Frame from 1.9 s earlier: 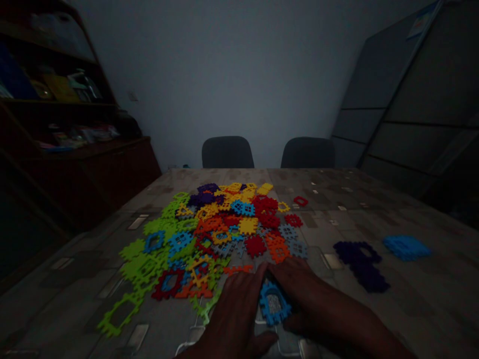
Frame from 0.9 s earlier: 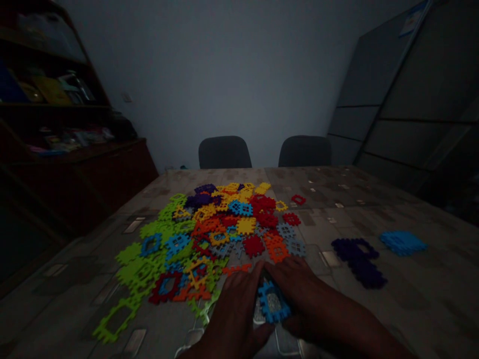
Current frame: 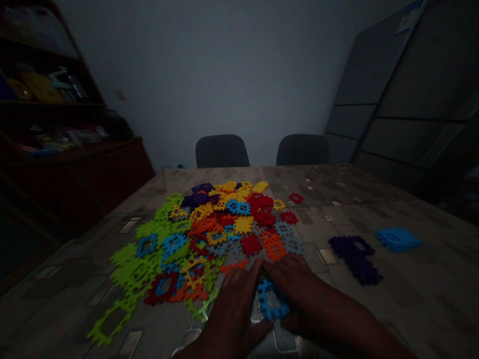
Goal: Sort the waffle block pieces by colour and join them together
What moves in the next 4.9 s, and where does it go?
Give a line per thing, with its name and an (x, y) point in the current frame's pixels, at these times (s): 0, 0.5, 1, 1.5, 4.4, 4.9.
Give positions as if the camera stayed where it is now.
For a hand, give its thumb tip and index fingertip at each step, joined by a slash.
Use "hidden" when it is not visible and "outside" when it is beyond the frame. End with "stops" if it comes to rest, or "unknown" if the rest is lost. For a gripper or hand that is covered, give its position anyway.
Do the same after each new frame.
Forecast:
stack of light blue square frame pieces: (272, 299) (272, 299) (271, 302) (352, 275) (421, 256) (418, 253)
left hand: (258, 322)/(261, 261) (261, 329)/(267, 284) (258, 320)/(266, 291) (292, 286)/(301, 263) unknown
right hand: (296, 323)/(258, 266) (298, 340)/(277, 289) (294, 325)/(278, 297) (324, 306)/(317, 278) (409, 265)/(422, 242) (407, 260)/(420, 240)

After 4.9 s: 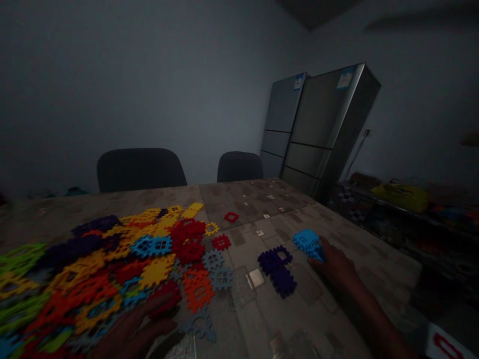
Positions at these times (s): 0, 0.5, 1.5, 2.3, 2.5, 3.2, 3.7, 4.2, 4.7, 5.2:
right hand: (313, 258)/(319, 238) (293, 242)/(293, 227) outside outside (178, 355)/outside outside outside outside (191, 334)/(167, 336) (284, 253)/(274, 248)

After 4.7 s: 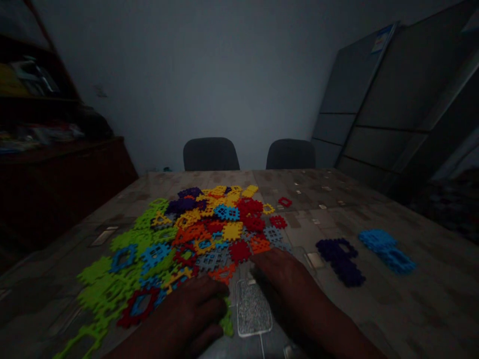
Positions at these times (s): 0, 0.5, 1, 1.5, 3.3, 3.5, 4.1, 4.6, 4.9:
bunch of dark purple waffle pieces: (340, 258) (340, 258) (345, 261) (336, 247) (296, 210) (296, 207) (308, 217) (306, 215) (304, 214)
left hand: (218, 321)/(226, 320) (277, 321)/(292, 289) (359, 303)/(345, 256) (339, 269)/(335, 243) (229, 267)/(239, 260) (229, 268)/(238, 263) stops
right hand: (266, 280)/(248, 274) (350, 243)/(337, 237) (352, 257)/(339, 247) (341, 246)/(332, 244) (290, 210)/(292, 203) (292, 209)/(295, 203) (312, 210)/(314, 206) (310, 212)/(318, 206) (304, 225)/(313, 210)

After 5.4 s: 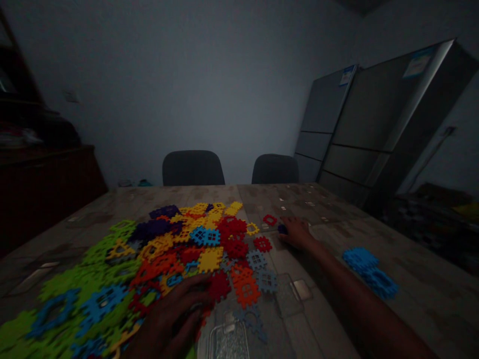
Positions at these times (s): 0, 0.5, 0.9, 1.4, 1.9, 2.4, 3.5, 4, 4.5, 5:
bunch of dark purple waffle pieces: (284, 230) (284, 233) (295, 239) stops
green triangle piece: hidden outside outside outside outside outside (211, 349) (208, 349) (212, 343) (216, 337)
left hand: (199, 309)/(211, 303) (172, 278)/(186, 273) (154, 323)/(172, 314) (151, 349)/(167, 336) outside/(163, 349) outside outside outside outside outside
right hand: (279, 233)/(280, 222) (282, 237)/(276, 223) (302, 221)/(297, 218) (300, 228)/(301, 223) (257, 293)/(245, 288) outside outside/(219, 342) (234, 350)/(214, 342) outside/(211, 358) outside

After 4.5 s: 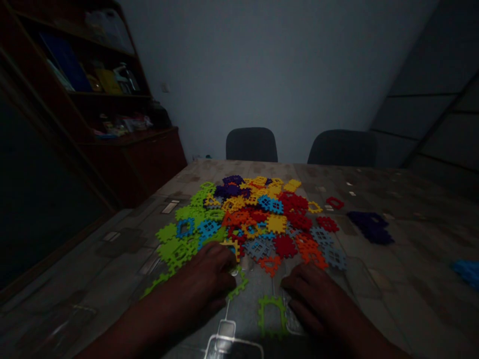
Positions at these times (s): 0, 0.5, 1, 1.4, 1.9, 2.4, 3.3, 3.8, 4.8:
green square frame piece: (236, 283) (253, 298) (276, 315) (272, 315) (269, 310) stops
green triangle piece: (288, 282) (291, 279) (290, 286) (289, 284) (288, 284) (293, 284) (313, 303) (313, 303) (297, 294)
green triangle piece: hidden hidden hidden (215, 238) (217, 235) (219, 233) (288, 286) (292, 289) (299, 284)
left hand: (225, 293)/(226, 296) (235, 307)/(247, 314) (257, 344)/(277, 320) (258, 339)/(272, 314) (214, 241)/(221, 233) (215, 231)/(215, 227) (269, 291)/(273, 283) (265, 338)/(279, 289) (260, 324)/(275, 287)
right hand: (295, 299)/(282, 292) (291, 317)/(287, 315) (301, 287)/(296, 293) (301, 287)/(297, 293) (302, 285)/(294, 289) (305, 287)/(299, 291) (312, 282)/(309, 288) (340, 320)/(306, 297) (305, 283)/(291, 283)

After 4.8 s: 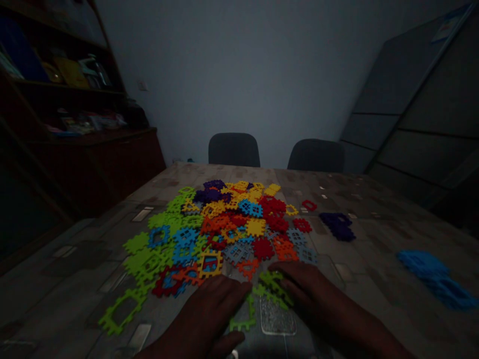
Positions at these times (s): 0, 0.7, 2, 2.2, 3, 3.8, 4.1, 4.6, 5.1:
green triangle piece: (271, 294) (267, 294) (278, 303) stops
green triangle piece: (274, 284) (267, 290) (278, 300) stops
green triangle piece: hidden hidden (203, 256) (203, 259) (240, 287) (282, 295) (282, 288) (281, 274) (276, 291)
left hand: (237, 331)/(251, 291) (232, 330)/(251, 288) (197, 258)/(210, 240) (196, 270)/(213, 239) (239, 305)/(243, 255) (278, 328)/(286, 265) (271, 318)/(286, 264) (247, 285)/(260, 254) (232, 275)/(242, 258)
right hand: (279, 283)/(267, 285) (278, 309)/(263, 285) (280, 310)/(261, 282) (283, 311)/(264, 283) (294, 266)/(285, 267) (295, 271)/(288, 275) (294, 282)/(285, 280) (297, 280)/(301, 286) (290, 311)/(292, 311)

